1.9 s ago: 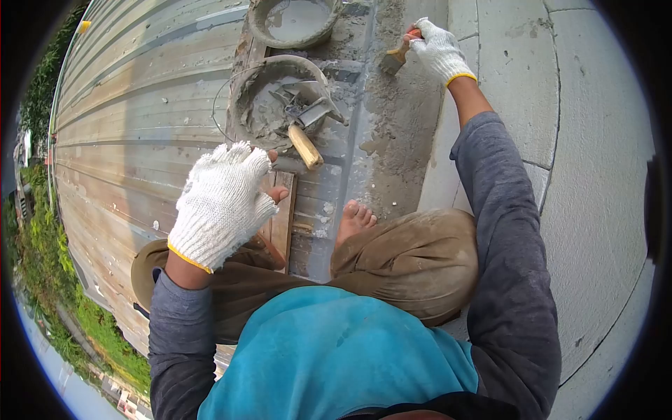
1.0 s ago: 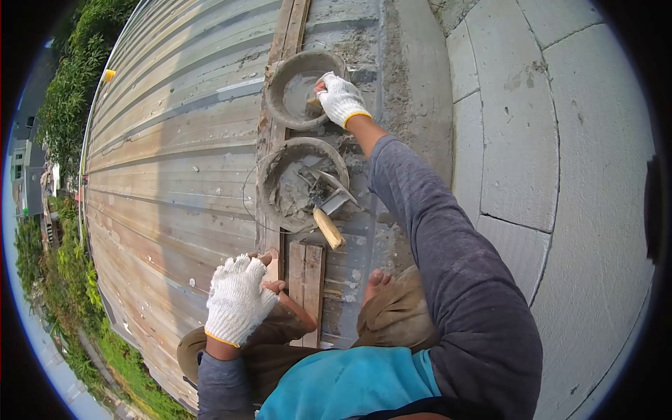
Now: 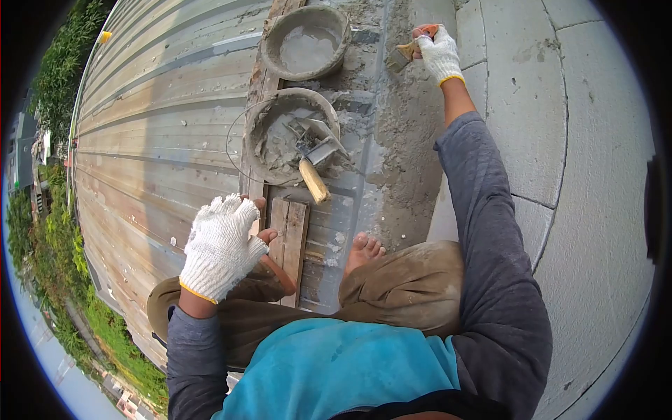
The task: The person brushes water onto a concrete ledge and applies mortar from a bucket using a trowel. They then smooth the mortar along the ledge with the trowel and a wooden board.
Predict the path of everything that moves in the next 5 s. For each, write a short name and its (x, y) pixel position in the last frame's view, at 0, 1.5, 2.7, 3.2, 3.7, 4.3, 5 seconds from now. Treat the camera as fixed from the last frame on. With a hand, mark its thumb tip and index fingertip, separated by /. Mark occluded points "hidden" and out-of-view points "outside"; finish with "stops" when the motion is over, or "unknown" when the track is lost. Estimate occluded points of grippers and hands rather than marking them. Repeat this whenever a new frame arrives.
paintbrush with orange-tipped handle: (408, 49) (316, 48) (414, 10) (406, 10) (405, 8) (400, 36) (317, 44)
left hand: (271, 232)/(257, 203) (262, 229)/(250, 201) (249, 217)/(240, 199) (245, 216)/(239, 200) (250, 217)/(239, 196) (249, 225)/(240, 201) (249, 232)/(235, 209)
right hand: (413, 29)/(418, 29) (317, 50)/(318, 47) outside outside (409, 3)/(412, 4) (419, 16)/(416, 18) (312, 32)/(315, 31)

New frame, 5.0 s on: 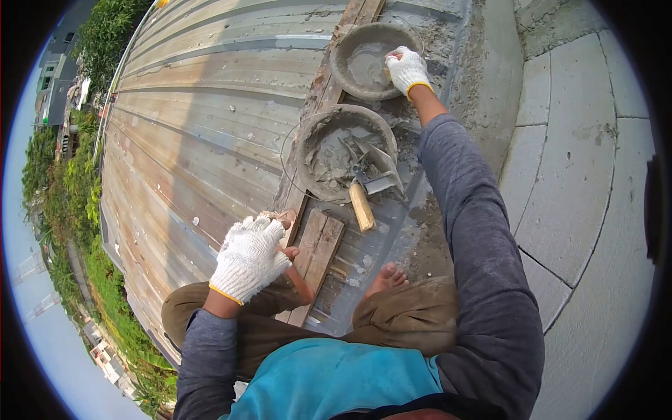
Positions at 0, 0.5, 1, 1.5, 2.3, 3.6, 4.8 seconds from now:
paintbrush with orange-tipped handle: (390, 66) (409, 69) (487, 53) (477, 103) (454, 148) (389, 76) (420, 51)
left hand: (293, 249)/(284, 223) (302, 243)/(293, 218) (300, 238)/(291, 215) (304, 238)/(296, 210) (329, 255)/(327, 220) (302, 260)/(298, 226) (306, 248)/(301, 218)
right hand: (388, 53)/(390, 52) (416, 64)/(417, 65) (485, 50)/(489, 48) (479, 105)/(479, 99) (456, 156)/(457, 150) (391, 68)/(396, 66) (432, 51)/(435, 46)

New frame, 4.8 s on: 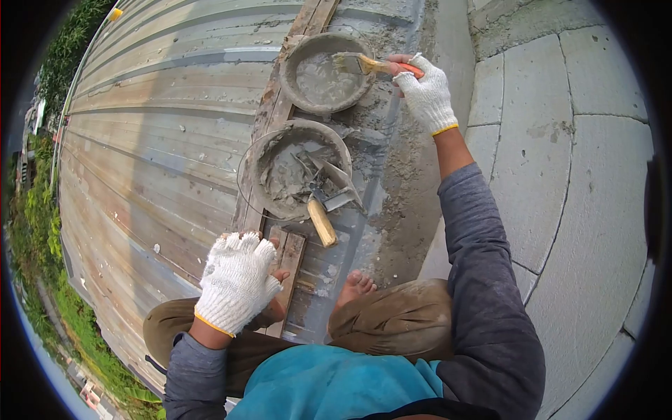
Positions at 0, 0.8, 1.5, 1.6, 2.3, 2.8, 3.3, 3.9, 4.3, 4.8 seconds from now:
paintbrush with orange-tipped handle: (374, 65) (453, 47) (437, 83) (435, 98) (459, 60) (446, 105) (469, 62) (457, 142) (472, 77) (439, 52)
left hand: (276, 274)/(267, 245) (272, 267)/(262, 239) (276, 272)/(266, 241) (279, 274)/(270, 243) (269, 280)/(257, 249) (272, 274)/(264, 244) (268, 277)/(260, 249) (282, 269)/(275, 240) (263, 281)/(252, 262) (290, 274)/(279, 248)
right hand: (387, 64)/(389, 59) (452, 49)/(452, 41) (440, 91)/(437, 85) (437, 109)/(435, 104) (461, 64)/(464, 60) (451, 107)/(451, 101) (473, 67)/(477, 63) (468, 136)/(466, 130) (473, 74)/(475, 77) (457, 43)/(457, 36)

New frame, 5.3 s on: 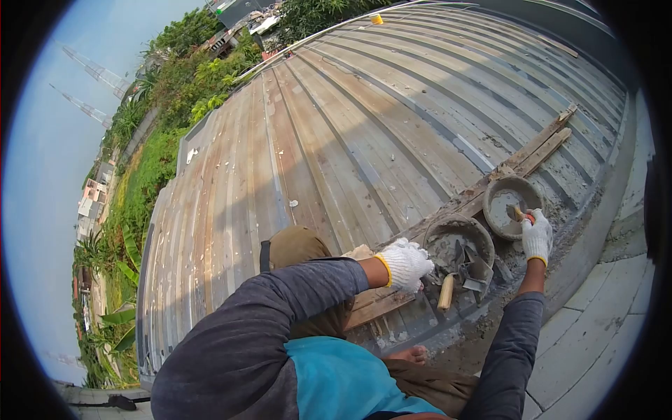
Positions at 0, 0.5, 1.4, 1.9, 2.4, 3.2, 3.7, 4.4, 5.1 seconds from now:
paintbrush with orange-tipped handle: (521, 215) (511, 222) (529, 211) (513, 227) (510, 230) (504, 229) (500, 225) stops
flat finishing trowel with black handle: (472, 267) (472, 267) (472, 267) (472, 267) (472, 267) (472, 267) (472, 267) (473, 274) (446, 237)
left hand: (416, 287)/(418, 270) (412, 284)/(412, 266) (415, 282)/(415, 266) (420, 284)/(420, 268) (423, 284)/(422, 268) (425, 281)/(422, 265) (426, 286)/(425, 272) (467, 258)/(465, 265) (431, 222)/(433, 222)
right hand: (528, 215)/(531, 210) (513, 224)/(517, 223) (533, 222)/(537, 215) (514, 230)/(517, 225) (513, 231)/(517, 230) (510, 232)/(512, 229) (520, 222)/(522, 222) (543, 212)/(545, 207) (465, 280)/(479, 280)

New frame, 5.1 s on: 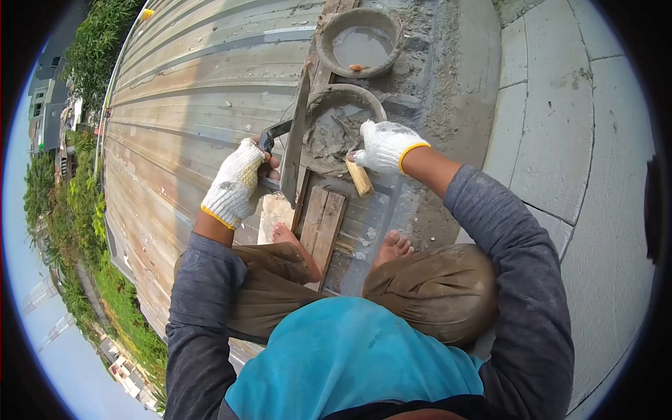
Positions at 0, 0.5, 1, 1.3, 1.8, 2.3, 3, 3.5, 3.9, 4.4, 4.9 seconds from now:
pointed trowel with wooden handle: (349, 155) (356, 142) (380, 117) (367, 116) (364, 130) (356, 150) (402, 112) (479, 109) (479, 123) (475, 131) (484, 127)
flat finishing trowel with black handle: (289, 139) (275, 129) (270, 131) (269, 126) (265, 133) (267, 125) (300, 134) (343, 150) stops
left hand: (257, 144)/(266, 137) (251, 137)/(249, 128) (252, 135)/(247, 130) (254, 135)/(242, 122) (249, 140)/(237, 125) (253, 132)/(240, 119) (288, 146)/(278, 136) (333, 161)/(317, 144) (342, 150)/(342, 150) (348, 147)/(335, 142) (350, 145)/(322, 136)
right hand: (354, 154)/(374, 138) (367, 164)/(373, 141) (396, 130)/(393, 114) (372, 127)/(375, 120) (369, 145)/(373, 139) (355, 154)/(362, 161) (423, 111)/(420, 114) (472, 118)/(476, 120) (466, 144)/(482, 136) (465, 147)/(476, 137) (480, 139)/(490, 130)

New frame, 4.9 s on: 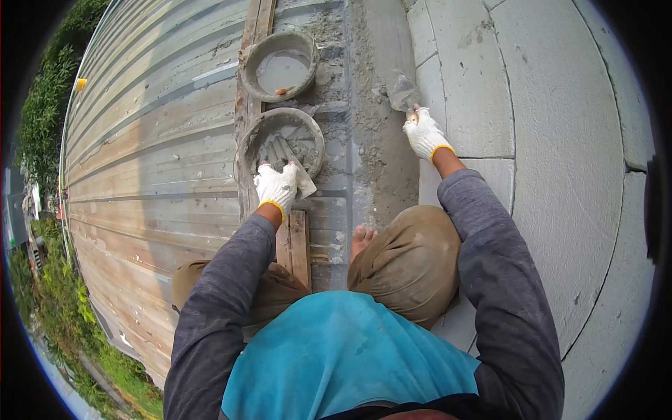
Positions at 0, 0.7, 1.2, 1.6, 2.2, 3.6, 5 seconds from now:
pointed trowel with wooden handle: (411, 107) (401, 124) (402, 142) (388, 108) (397, 143) (395, 148) (386, 107)
left hand: (293, 162)/(267, 161) (295, 155)/(276, 133) (282, 158)/(263, 137) (276, 162)/(258, 141) (263, 165)/(244, 145) (260, 177)/(241, 153) (265, 175)/(246, 152)
right hand: (407, 119)/(415, 107) (395, 142)/(400, 126) (387, 158)/(403, 143) (380, 123)/(386, 112) (381, 157)/(395, 146) (376, 162)/(395, 146) (377, 120)/(385, 106)

